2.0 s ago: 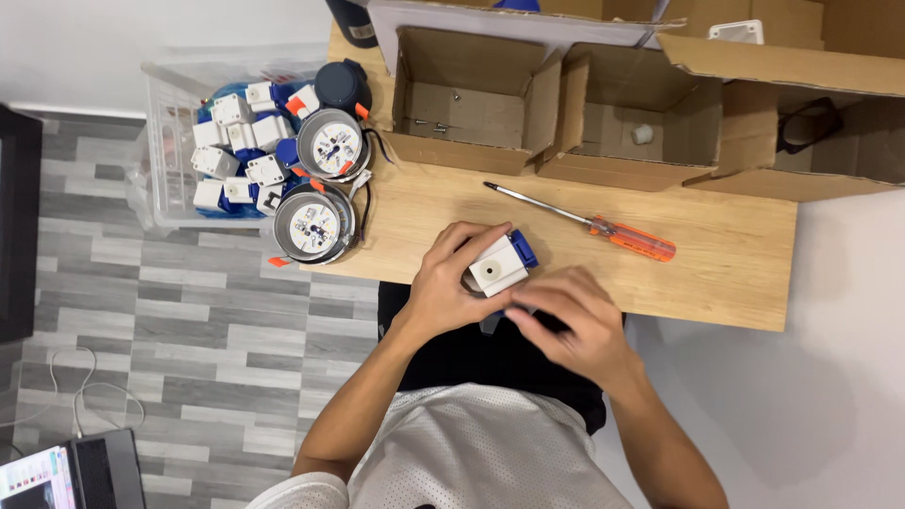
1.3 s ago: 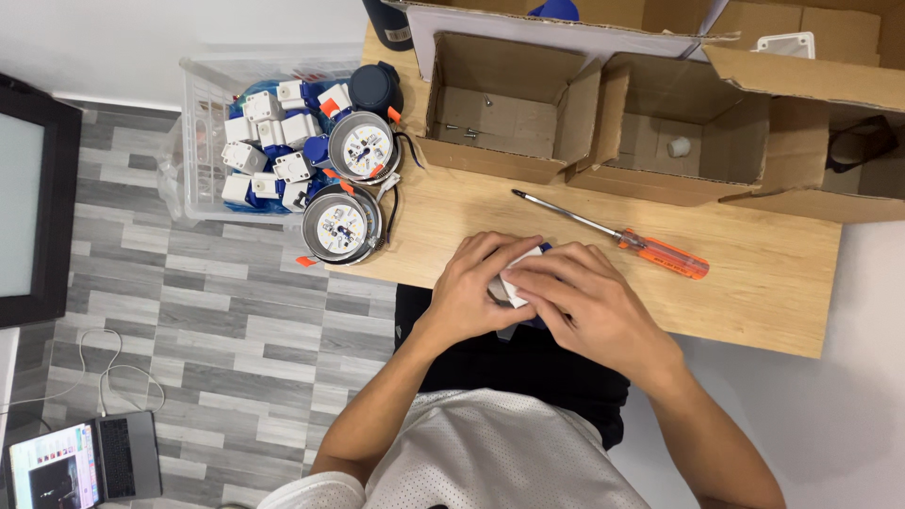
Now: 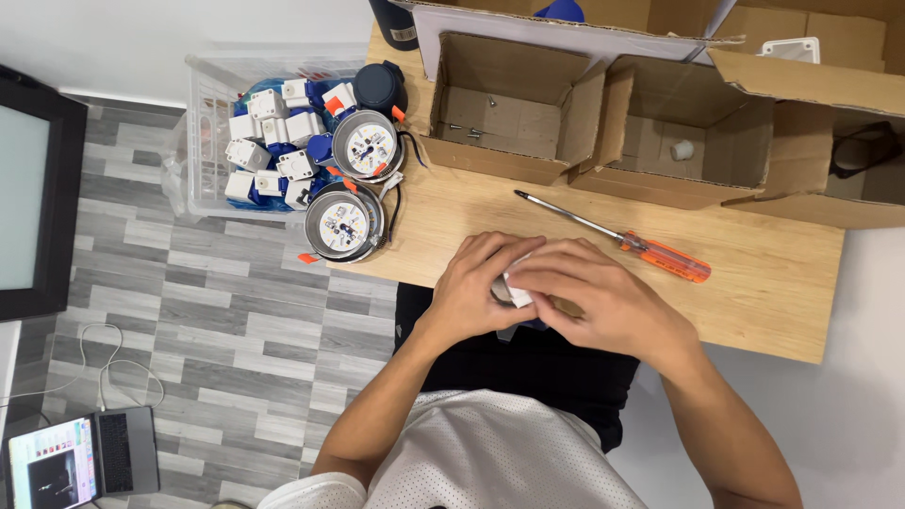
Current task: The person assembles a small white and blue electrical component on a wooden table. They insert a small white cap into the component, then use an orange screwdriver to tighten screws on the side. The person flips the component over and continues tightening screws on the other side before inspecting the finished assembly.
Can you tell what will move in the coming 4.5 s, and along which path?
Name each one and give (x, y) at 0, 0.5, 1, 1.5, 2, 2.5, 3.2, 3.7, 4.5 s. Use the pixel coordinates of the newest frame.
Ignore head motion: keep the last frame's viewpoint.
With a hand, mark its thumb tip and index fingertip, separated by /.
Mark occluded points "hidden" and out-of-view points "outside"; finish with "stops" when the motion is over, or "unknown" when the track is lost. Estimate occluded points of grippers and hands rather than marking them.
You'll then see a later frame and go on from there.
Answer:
white and blue electrical socket: (518, 288) (517, 289) (523, 288) (522, 288) (524, 279) (529, 278) stops
small white round cap: hidden hidden hidden hidden (537, 279) (549, 278) (549, 266) (570, 261) (583, 261)
right hand: (530, 291)/(510, 286) (530, 290)/(511, 285) (519, 304)/(506, 277) (530, 299)/(505, 281) (542, 291)/(529, 275) (536, 285)/(540, 265) (534, 276)/(551, 264) (556, 278)/(564, 250) (562, 280)/(582, 251)

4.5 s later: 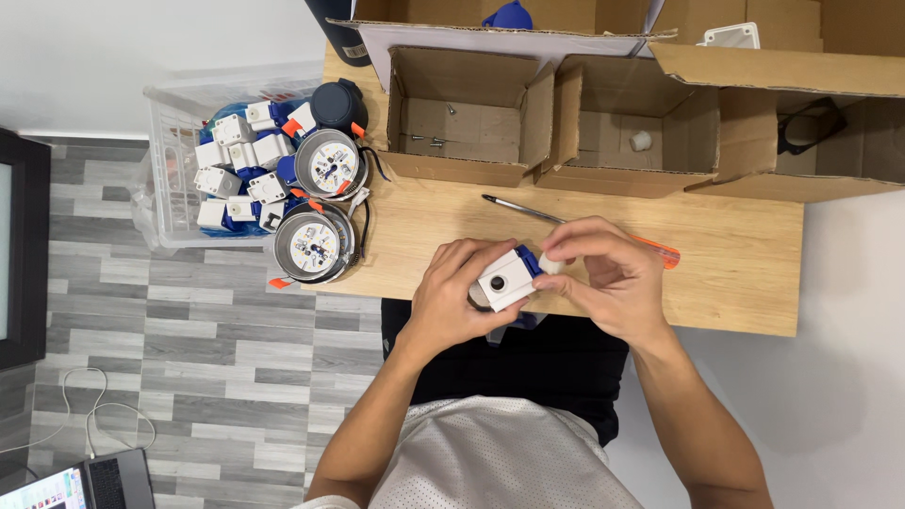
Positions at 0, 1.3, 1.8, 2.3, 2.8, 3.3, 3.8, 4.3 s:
small white round cap: (552, 262) (556, 258) (561, 256) (564, 257) (567, 256) (572, 256) stops
right hand: (534, 282)/(550, 252) (541, 275)/(555, 252) (544, 274)/(563, 242) (548, 274)/(569, 245) (555, 274)/(574, 248) (556, 274)/(580, 251) (558, 271)/(586, 253) (553, 271)/(576, 244)

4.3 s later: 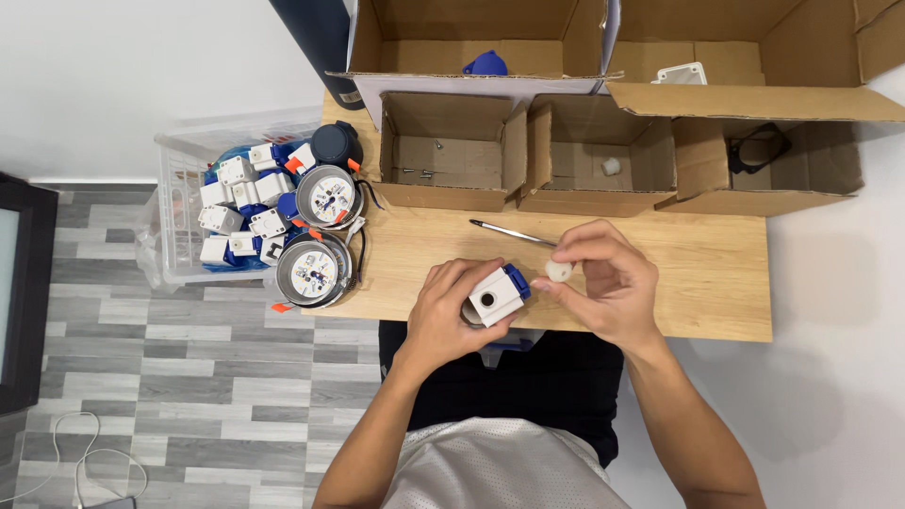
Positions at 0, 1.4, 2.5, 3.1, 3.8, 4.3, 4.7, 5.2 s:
white and blue electrical socket: (498, 294) (495, 273) (492, 278) (488, 279) (484, 274) stops
small white round cap: (559, 269) (579, 165) stops
orange-handled screwdriver: (556, 245) (578, 254) (628, 331) (619, 339) (602, 361) (593, 369) (603, 347) (608, 335)
left hand: (512, 315)/(502, 260) (493, 283)/(498, 259) (499, 281)/(497, 264) (494, 282)/(493, 269) (511, 270)/(512, 263) (511, 274)/(511, 271) (508, 272)/(510, 269) (502, 266)/(504, 263)
right hand: (535, 283)/(554, 256) (587, 265)/(592, 252) (642, 344)/(644, 322) (635, 355)/(634, 329) (632, 365)/(606, 355) (620, 363)/(597, 381) (622, 375)/(616, 341) (662, 333)/(645, 337)

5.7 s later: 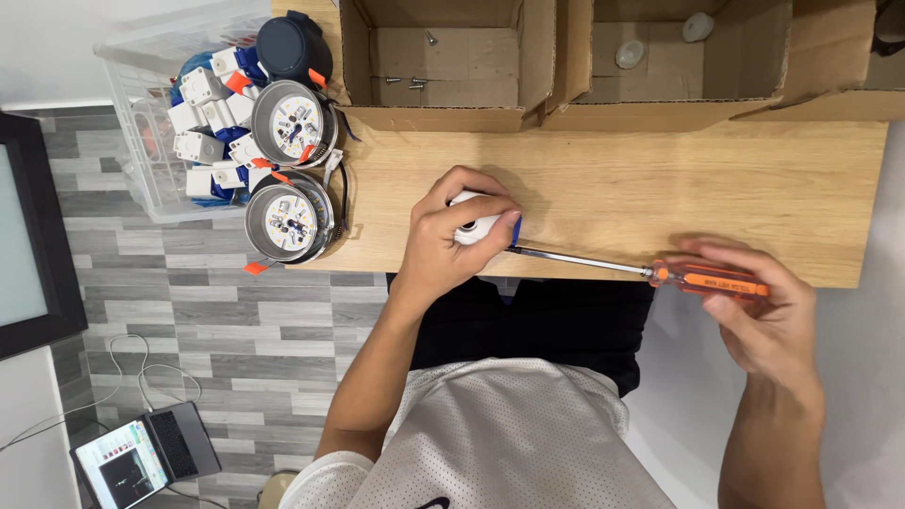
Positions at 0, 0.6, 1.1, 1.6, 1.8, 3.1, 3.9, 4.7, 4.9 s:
orange-handled screwdriver: (648, 271) (651, 265) (652, 263) (646, 276) (650, 274) (646, 278) (649, 281) (654, 280) (667, 271)
right hand: (710, 300)/(704, 251) (703, 303)/(727, 270) (712, 282)/(715, 254) (723, 275)/(686, 272) (706, 293)/(701, 265) (737, 269)/(689, 262) (724, 280)/(695, 293) (720, 296)/(706, 275) (728, 303)/(745, 290)

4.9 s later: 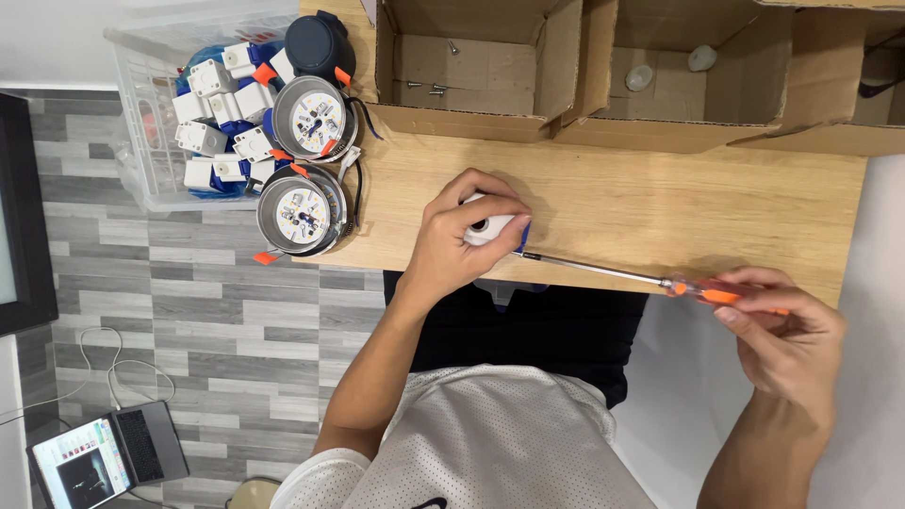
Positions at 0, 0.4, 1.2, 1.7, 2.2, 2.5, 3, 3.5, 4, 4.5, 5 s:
white and blue electrical socket: (495, 222) (495, 231) (486, 238) (493, 239) (492, 223) stops
orange-handled screwdriver: (665, 283) (688, 273) (698, 249) (696, 244) (683, 253) (663, 257) (658, 254) (653, 259) (653, 250) (652, 260) (657, 249)
small silver screw: (519, 254) (534, 240) (502, 135) (479, 62) stops
left hand: (526, 219)/(527, 212) (534, 255)/(531, 231) (450, 113)/(446, 83) (516, 259)/(507, 208) (505, 247)/(506, 229) (518, 253)/(520, 216) (515, 252)/(522, 213) (513, 253)/(523, 218) stops
right hand: (721, 316)/(738, 304) (743, 310)/(767, 304) (743, 282)/(770, 276) (784, 267)/(775, 262) (786, 264)/(768, 262) (762, 266)/(747, 263) (756, 263)/(738, 258) (743, 241)/(721, 284) (711, 273)/(733, 260) (723, 249)/(703, 271) (702, 274)/(721, 270)

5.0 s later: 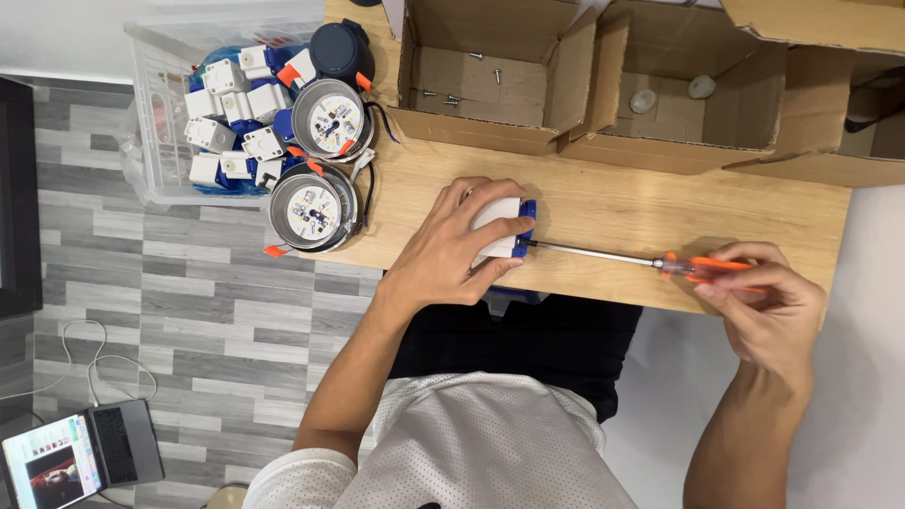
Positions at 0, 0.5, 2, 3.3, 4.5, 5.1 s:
right hand: (700, 288)/(718, 285) (714, 260)/(706, 269) (697, 286)/(705, 240) (724, 273)/(706, 266) (695, 298)/(714, 281) (691, 291)/(709, 284)

